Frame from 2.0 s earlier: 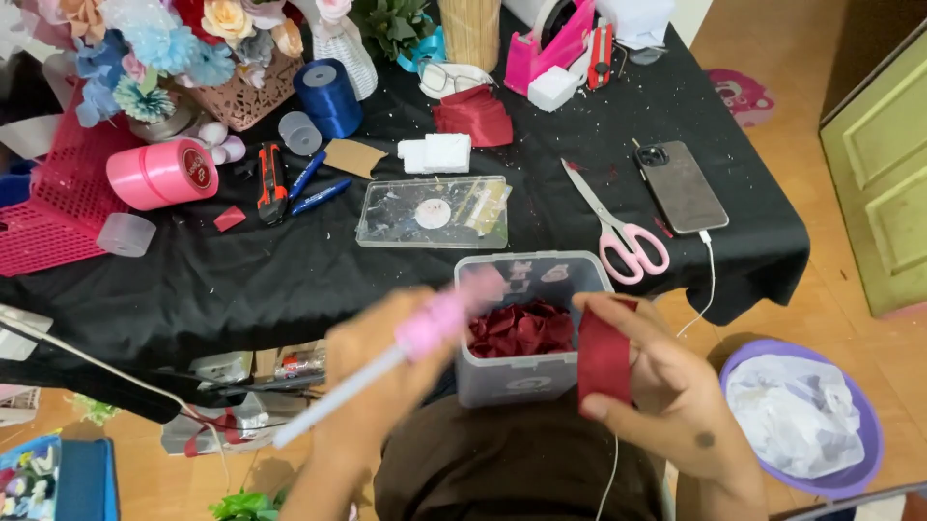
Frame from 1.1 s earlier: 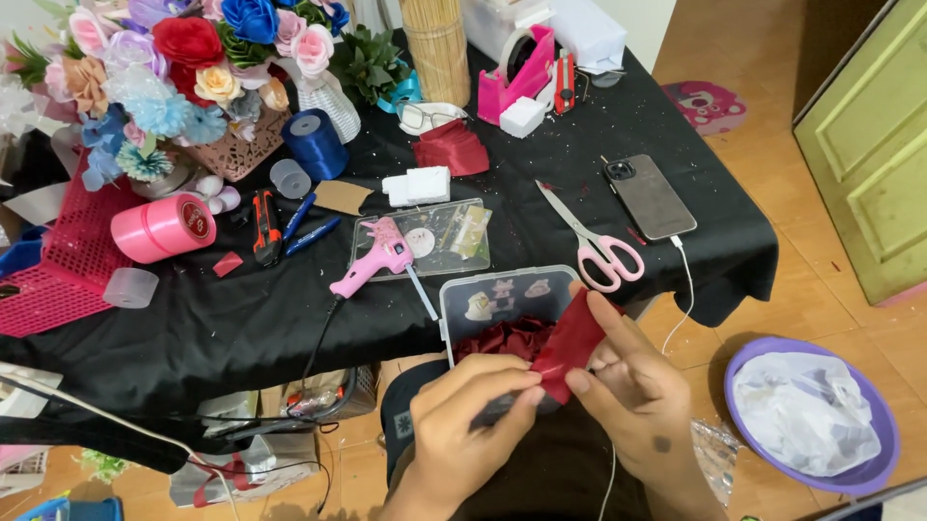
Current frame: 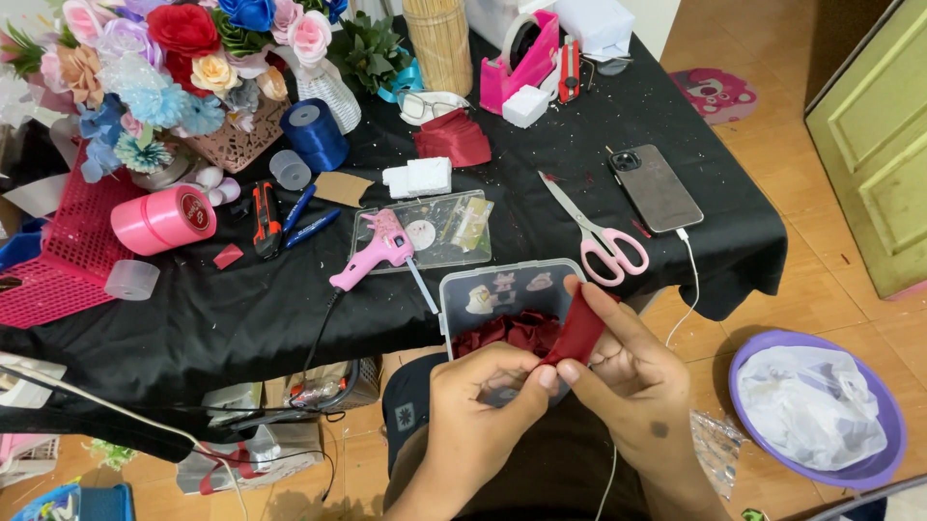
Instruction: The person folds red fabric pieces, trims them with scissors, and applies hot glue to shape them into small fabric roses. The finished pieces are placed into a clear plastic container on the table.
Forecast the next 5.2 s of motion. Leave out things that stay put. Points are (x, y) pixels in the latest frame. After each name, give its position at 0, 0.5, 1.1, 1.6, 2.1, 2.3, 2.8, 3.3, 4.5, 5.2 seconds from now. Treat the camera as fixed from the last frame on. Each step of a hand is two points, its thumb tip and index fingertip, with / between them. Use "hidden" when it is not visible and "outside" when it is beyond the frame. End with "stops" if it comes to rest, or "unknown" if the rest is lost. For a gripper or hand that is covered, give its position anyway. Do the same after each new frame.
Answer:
red fabric piece: (575, 333) (572, 338) (562, 339) (562, 343) (543, 335) (536, 335) (452, 312) (420, 291) (440, 307) (467, 359)
pink-handled scissors: (595, 233) (595, 233) (595, 233) (595, 233) (595, 233) (595, 233) (578, 234) (644, 349) (580, 385) (555, 238)
left hand: (556, 371)/(545, 382) (551, 392)/(545, 379) (539, 377)/(498, 355) (540, 373)/(503, 316) (508, 365)/(512, 325) (499, 356)/(494, 317) (435, 343)/(403, 311) (409, 321)/(375, 295) (428, 334)/(391, 306) (433, 359)/(433, 330)
right hand: (564, 369)/(587, 290) (562, 371)/(572, 291) (556, 379)/(560, 299) (550, 386)/(555, 304) (548, 397)/(575, 298) (546, 391)/(565, 301) (589, 268)/(602, 217) (653, 403)/(641, 338) (605, 408)/(582, 376) (569, 250)/(565, 235)

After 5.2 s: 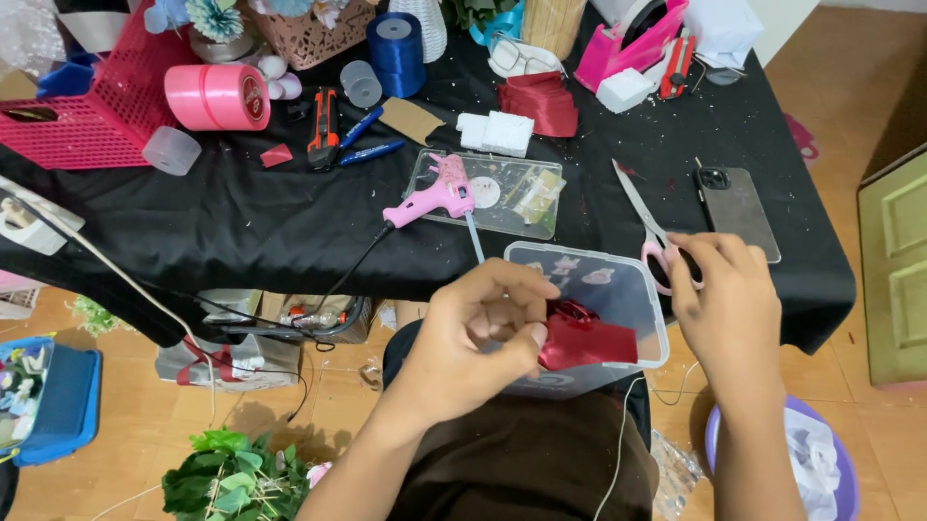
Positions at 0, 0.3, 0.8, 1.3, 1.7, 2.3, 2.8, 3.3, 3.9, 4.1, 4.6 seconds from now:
red fabric piece: (585, 343) (603, 381) (620, 364) (627, 340) (628, 336) (621, 350) (634, 365) (644, 359) (672, 355) (673, 357) (645, 363)
left hand: (542, 332)/(554, 301) (559, 358)/(586, 305) (607, 342)/(616, 290) (639, 364)/(630, 289) (644, 371)/(636, 290) (628, 371)/(631, 308) (642, 394)/(660, 328) (649, 389)/(669, 325) (667, 487)/(634, 250) (665, 400)/(671, 366) (617, 363)/(622, 363)
right hand: (672, 257)/(670, 240) (643, 400)/(628, 395) (629, 383)/(679, 379) (656, 379)/(702, 361) (646, 372)/(696, 360) (665, 408)/(662, 378) (655, 397)/(664, 395) (664, 399)/(728, 399) (687, 395)/(763, 405) (671, 397)/(734, 411) (683, 384)/(700, 346)

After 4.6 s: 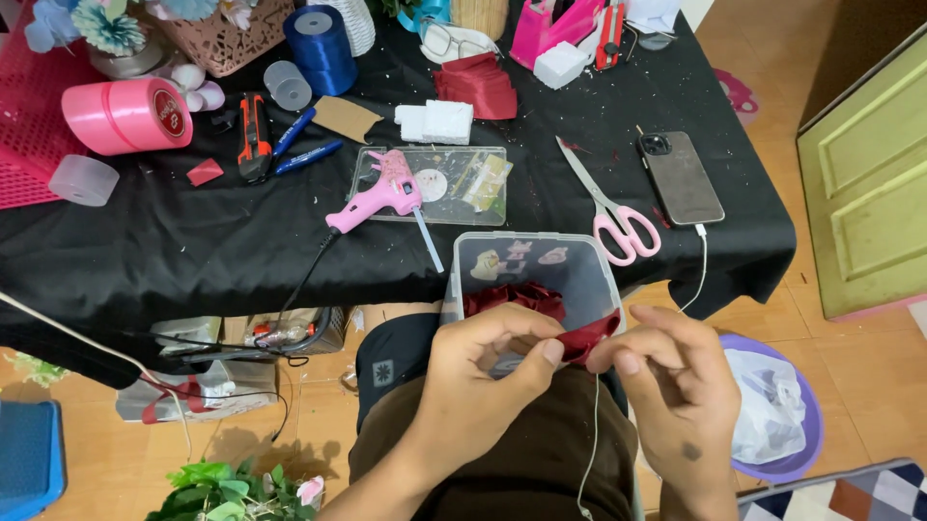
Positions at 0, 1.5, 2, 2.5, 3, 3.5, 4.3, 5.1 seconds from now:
red fabric piece: (585, 339) (574, 324) (583, 332) (555, 304) (485, 282) (438, 255) (481, 249) (482, 234)
pink-handled scissors: (608, 207) (608, 207) (608, 207) (608, 207) (608, 207) (614, 233) (547, 409) (526, 408)
left hand: (556, 344)/(562, 342) (564, 360)/(552, 372) (572, 363)/(567, 380) (544, 336)/(541, 358) (490, 322)/(488, 342) (433, 290)/(452, 338) (483, 280)/(483, 267) (492, 279)/(473, 299)
right hand: (625, 354)/(637, 314) (593, 375)/(593, 351) (584, 362)/(593, 361) (592, 361)/(591, 368) (668, 226)/(658, 280) (624, 260)/(628, 220) (573, 486)/(533, 411) (518, 455)/(517, 388)

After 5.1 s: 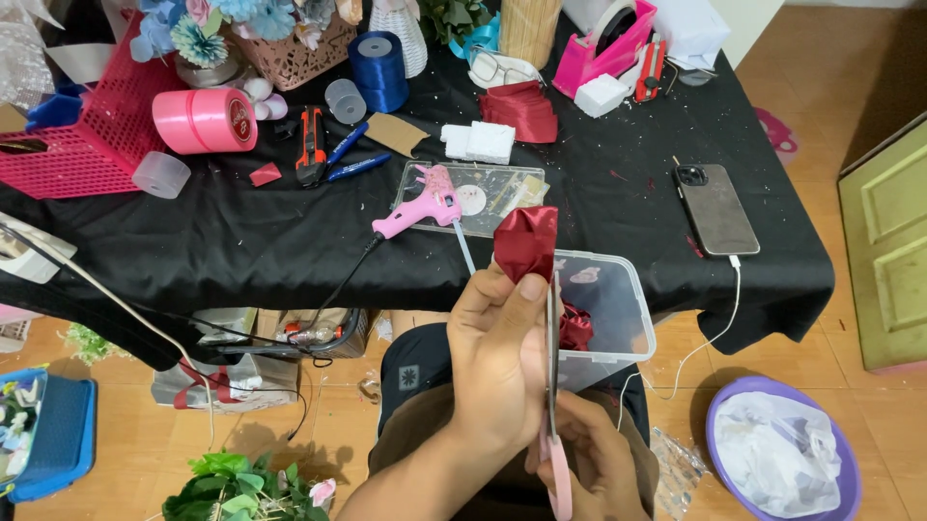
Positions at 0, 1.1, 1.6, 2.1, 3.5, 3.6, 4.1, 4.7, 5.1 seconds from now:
red fabric piece: (526, 243) (548, 260) (579, 275) (579, 291) (523, 282) (523, 282) (529, 282) hidden hidden
pink-handled scissors: (553, 412) (558, 404) (571, 405) (579, 395) (553, 394) (553, 394) (569, 395) (650, 234) (642, 232)
left hand: (532, 285)/(513, 302) (553, 305)/(528, 317) (579, 315)/(557, 333) (588, 329)/(574, 331) (539, 316)/(539, 317) (540, 316)/(534, 322) (544, 314)/(534, 317) (533, 280)/(540, 287) (530, 313)/(526, 318)
right hand: (542, 459)/(544, 395) (523, 458)/(549, 399) (547, 473)/(564, 392) (552, 452)/(570, 381) (538, 458)/(555, 399) (538, 458)/(555, 399) (553, 444)/(570, 397) (659, 261)/(680, 255) (659, 260)/(669, 281)

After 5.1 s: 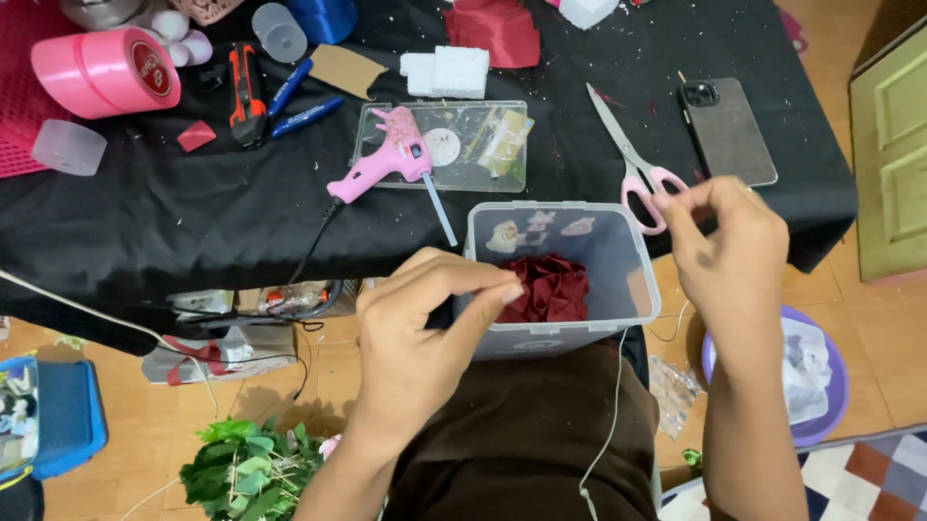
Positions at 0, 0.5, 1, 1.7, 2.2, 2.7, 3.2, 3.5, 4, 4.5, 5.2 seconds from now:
left hand: (516, 285)/(511, 291) (605, 367)/(557, 365) (583, 460)/(522, 377) (594, 462)/(533, 378) (582, 367)/(576, 357) (565, 359)/(569, 368) (564, 344)/(567, 356) (560, 351)/(567, 356) (565, 346)/(560, 356) (534, 379)/(530, 380) (554, 361)/(575, 364)
right hand: (665, 197)/(676, 222) (632, 365)/(615, 353) (632, 377)/(640, 358) (613, 340)/(614, 353) (626, 383)/(585, 346) (606, 403)/(580, 354) (610, 394)/(579, 346) (613, 400)/(582, 346) (613, 403)/(581, 343) (654, 406)/(613, 370) (638, 420)/(596, 364)

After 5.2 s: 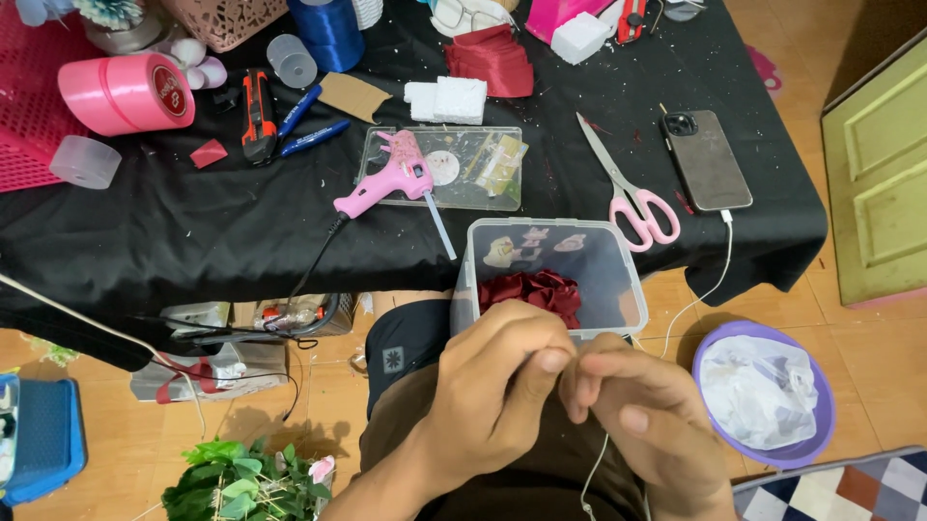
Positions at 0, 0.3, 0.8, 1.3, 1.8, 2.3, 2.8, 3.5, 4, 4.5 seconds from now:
pink hot glue gun: (401, 172) (401, 172) (401, 172) (401, 172) (413, 163) (407, 153) (397, 161) (479, 310) (472, 303) (469, 299)
red fabric piece: hidden hidden hidden (514, 70) (580, 64) (640, 95) (622, 155) (592, 228) stops
red fabric piece: hidden hidden hidden hidden (550, 91) (576, 94) (601, 88) (606, 79) stops
clear plastic lid: (442, 168) (442, 168) (442, 168) (442, 168) (442, 168) (474, 146) (491, 164) stops
left hand: (550, 352)/(568, 359) (564, 371)/(524, 404) (494, 308)/(506, 316) (401, 262)/(369, 214) (369, 195)/(385, 149) (387, 184)/(387, 150) (414, 190)/(429, 214) (500, 342)/(481, 301) (492, 332)/(470, 292) (491, 326)/(466, 290)
right hand: (627, 414)/(588, 362) (634, 385)/(618, 363) (615, 243)/(616, 235) (515, 90)/(536, 64) (601, 64)/(594, 45) (632, 96)/(629, 94) (620, 141)/(649, 127) (571, 273)/(562, 205) stops

